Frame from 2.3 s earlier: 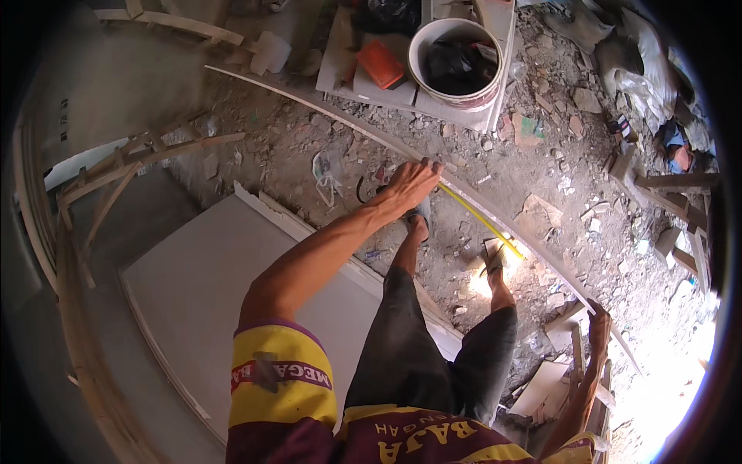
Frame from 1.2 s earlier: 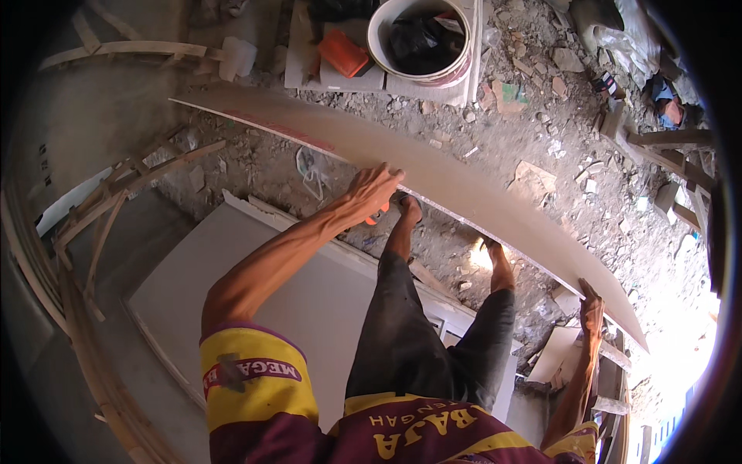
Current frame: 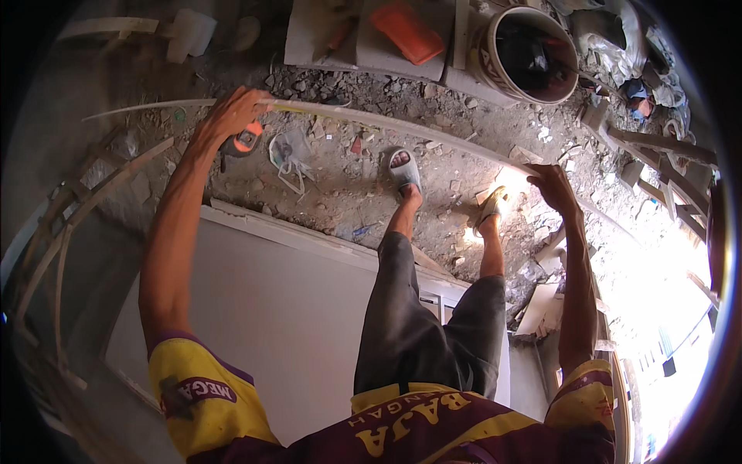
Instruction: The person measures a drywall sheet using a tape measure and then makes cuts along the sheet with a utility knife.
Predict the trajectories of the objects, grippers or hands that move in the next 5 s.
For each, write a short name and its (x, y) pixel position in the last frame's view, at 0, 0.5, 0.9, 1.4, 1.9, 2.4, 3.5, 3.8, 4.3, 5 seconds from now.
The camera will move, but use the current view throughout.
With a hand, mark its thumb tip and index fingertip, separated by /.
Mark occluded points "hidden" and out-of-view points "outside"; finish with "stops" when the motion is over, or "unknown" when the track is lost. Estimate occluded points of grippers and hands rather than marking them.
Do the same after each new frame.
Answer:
drywall sheet: (388, 124) (379, 91) (381, 97) (387, 101) (359, 86) (359, 86) (341, 122) (356, 126) (348, 92) (391, 95)
orange and black tape measure: (245, 138) (267, 188) (329, 314) (372, 404) (420, 410) (357, 374) (271, 339) (267, 334) (263, 326) (258, 333)
left hand: (267, 107)/(267, 101) (277, 159)/(261, 123) (326, 278)/(324, 283) (365, 373)/(377, 369) (401, 384)/(412, 375) (336, 354)/(341, 336) (256, 310)/(256, 298) (251, 303)/(252, 291) (246, 293)/(251, 285) (237, 298)/(244, 288)
right hand: (529, 179)/(524, 166) (537, 136)/(537, 121) (533, 122)/(534, 112) (532, 126)/(534, 116) (505, 184)/(514, 159) (382, 102)/(384, 70) (385, 118)/(379, 108) (384, 115)/(377, 101) (397, 75)/(389, 57) (534, 48)/(536, 26)

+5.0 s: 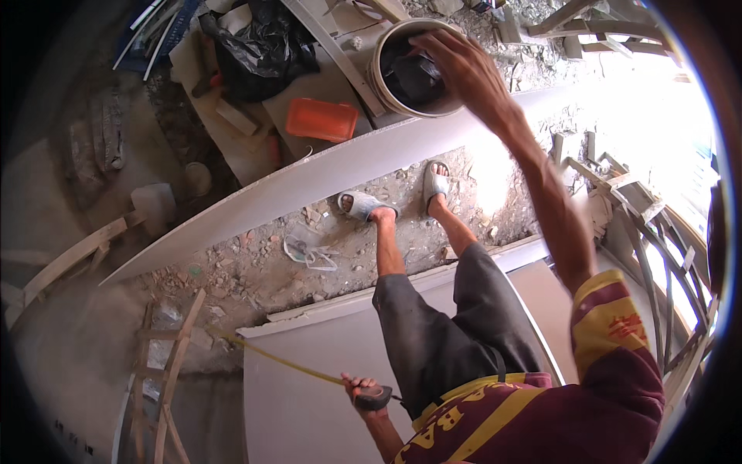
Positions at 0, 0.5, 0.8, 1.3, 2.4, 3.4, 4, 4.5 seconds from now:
orange and black tape measure: (372, 398) (417, 387) (377, 385) (260, 395) (431, 338) (461, 364) (409, 397) (420, 394)
left hand: (342, 382)/(343, 373) (380, 374)/(384, 365) (342, 367)/(346, 357) (239, 370)/(245, 362) (477, 321)/(465, 329) (478, 362)/(473, 368) (418, 399)/(416, 402) (440, 383)/(433, 395)
right hand: (437, 63)/(424, 43) (420, 64)/(419, 58) (443, 163)/(434, 142) (403, 369)/(399, 366) (379, 363)/(380, 357) (310, 339)/(305, 336) (387, 407)/(386, 393) (447, 383)/(447, 363)

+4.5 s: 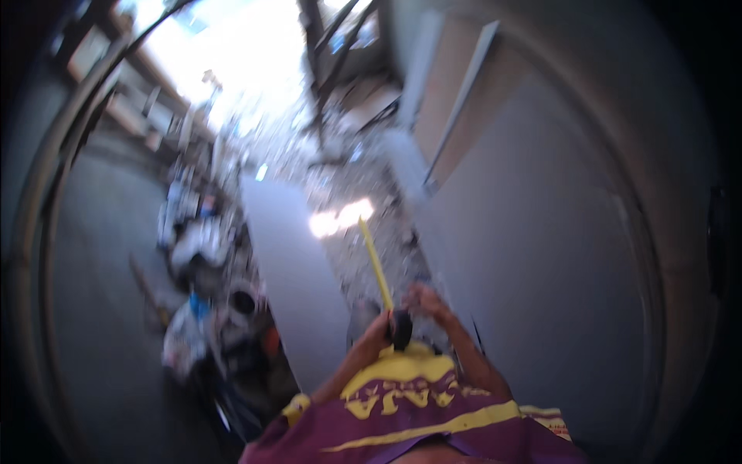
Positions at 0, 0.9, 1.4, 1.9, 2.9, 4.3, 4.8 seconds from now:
drywall sheet: (296, 278) (296, 278) (296, 278) (326, 358) (336, 368) (325, 336) (328, 343)
orange and black tape measure: (399, 328) (334, 392) (337, 387) (321, 401) (341, 393) (363, 398) (362, 398)
left hand: (393, 311)/(401, 317) (312, 402)/(321, 389) (325, 410)/(329, 401) (309, 417)/(311, 407) (335, 408)/(339, 396) (349, 417)/(356, 407) (352, 415)/(357, 405)
right hand: (409, 297)/(404, 293) (286, 308)/(274, 300) (279, 306)/(263, 304) (286, 291)/(281, 290) (248, 377)/(239, 371) (253, 339)/(254, 331) (241, 328)/(237, 330)

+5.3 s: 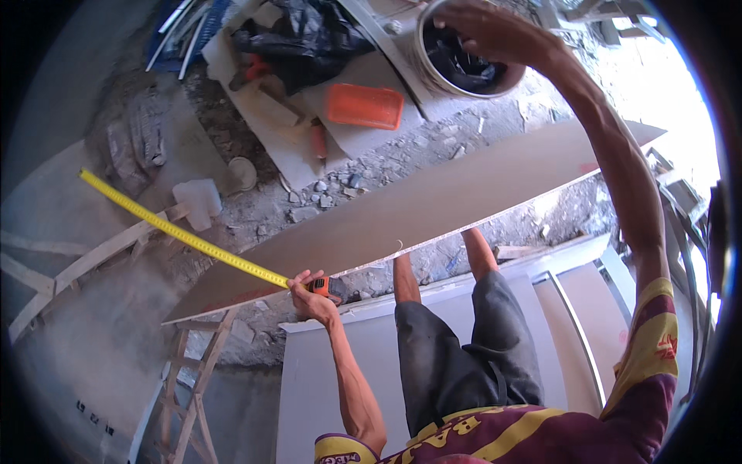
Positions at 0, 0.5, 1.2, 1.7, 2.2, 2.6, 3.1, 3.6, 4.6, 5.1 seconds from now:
drywall sheet: (406, 217) (395, 209) (394, 175) (410, 153) (414, 146) (421, 121) stops
orange and black tape measure: (323, 289) (317, 278) (294, 239) (283, 238) (277, 237) (323, 299) (483, 412) (489, 412) (569, 370) (528, 296)
red utility knife: hidden hidden (535, 144) (550, 264) (562, 276) (573, 283) (612, 315) (647, 258) (644, 207) (619, 186)
left hand: (292, 279)/(310, 270) (280, 270)/(299, 259) (253, 230)/(272, 219) (240, 224)/(255, 212) (240, 225)/(255, 210) (287, 307)/(284, 283) (484, 393)/(483, 384) (510, 383)/(498, 384) (579, 340)/(566, 346) (534, 271)/(525, 277)
right hand: (474, 33)/(454, 23) (456, 34)/(454, 32) (563, 149)/(516, 142) (577, 279)/(539, 238) (589, 307)/(553, 266) (561, 301)/(564, 291) (631, 313)/(621, 292) (657, 255)/(655, 243) (643, 202)/(640, 197) (620, 177)/(615, 173)

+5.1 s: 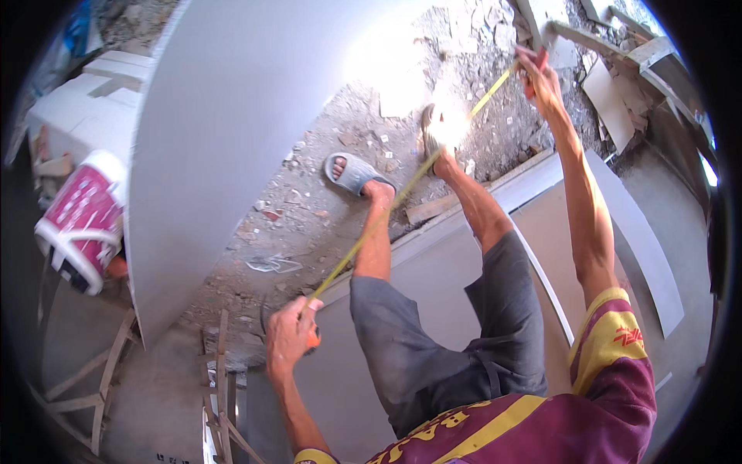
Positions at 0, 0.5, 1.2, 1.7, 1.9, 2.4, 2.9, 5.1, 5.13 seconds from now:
orange and black tape measure: (307, 338) (317, 203) (327, 162) (323, 160) (323, 158) (325, 150) (319, 155) (289, 184) (291, 176)
red utility knife: (537, 70) (492, 32) outside outside outside outside outside (337, 111) (340, 109)
left hand: (313, 303)/(316, 306) (318, 179)/(321, 183) (329, 139)/(333, 145) (328, 133)/(326, 136) (329, 132)/(328, 134) (327, 126)/(327, 128) (325, 133)/(318, 134) (291, 151)/(289, 159) (292, 148)/(290, 156)
right hand: (523, 55)/(516, 51) (483, 6)/(482, 6) outside outside outside outside outside (339, 112)/(351, 110) (338, 111)/(350, 112)

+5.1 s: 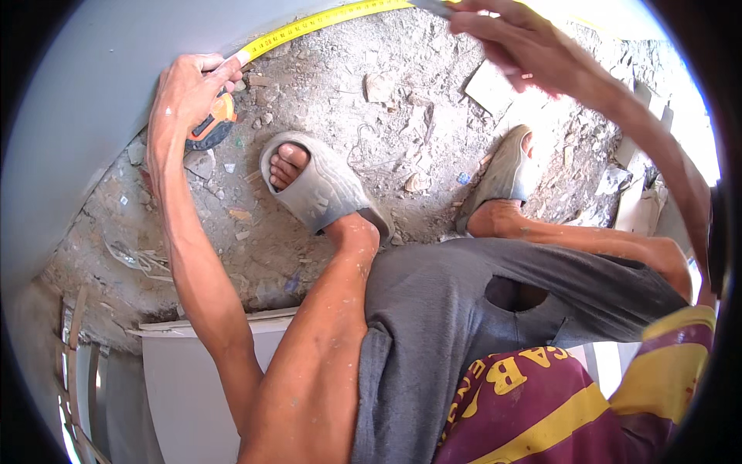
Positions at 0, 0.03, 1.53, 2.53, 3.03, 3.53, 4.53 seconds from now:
orange and black tape measure: (209, 121) (222, 104) (211, 117) stops
red utility knife: (458, 14) (469, 15) (395, 33) (390, 26) (392, 25) (392, 25) (370, 29)
left hand: (256, 48)/(240, 69) (262, 42)/(246, 62) (247, 55)/(234, 76) (248, 56)/(234, 77) (248, 58)/(237, 75) (247, 58)/(238, 75) (239, 63)/(229, 84)
right hand: (476, 16)/(483, 37) (471, 14)/(474, 38) (388, 40)/(394, 33) (383, 35)/(386, 32) (386, 33)/(389, 31) (385, 35)/(391, 37) (362, 45)/(371, 41)

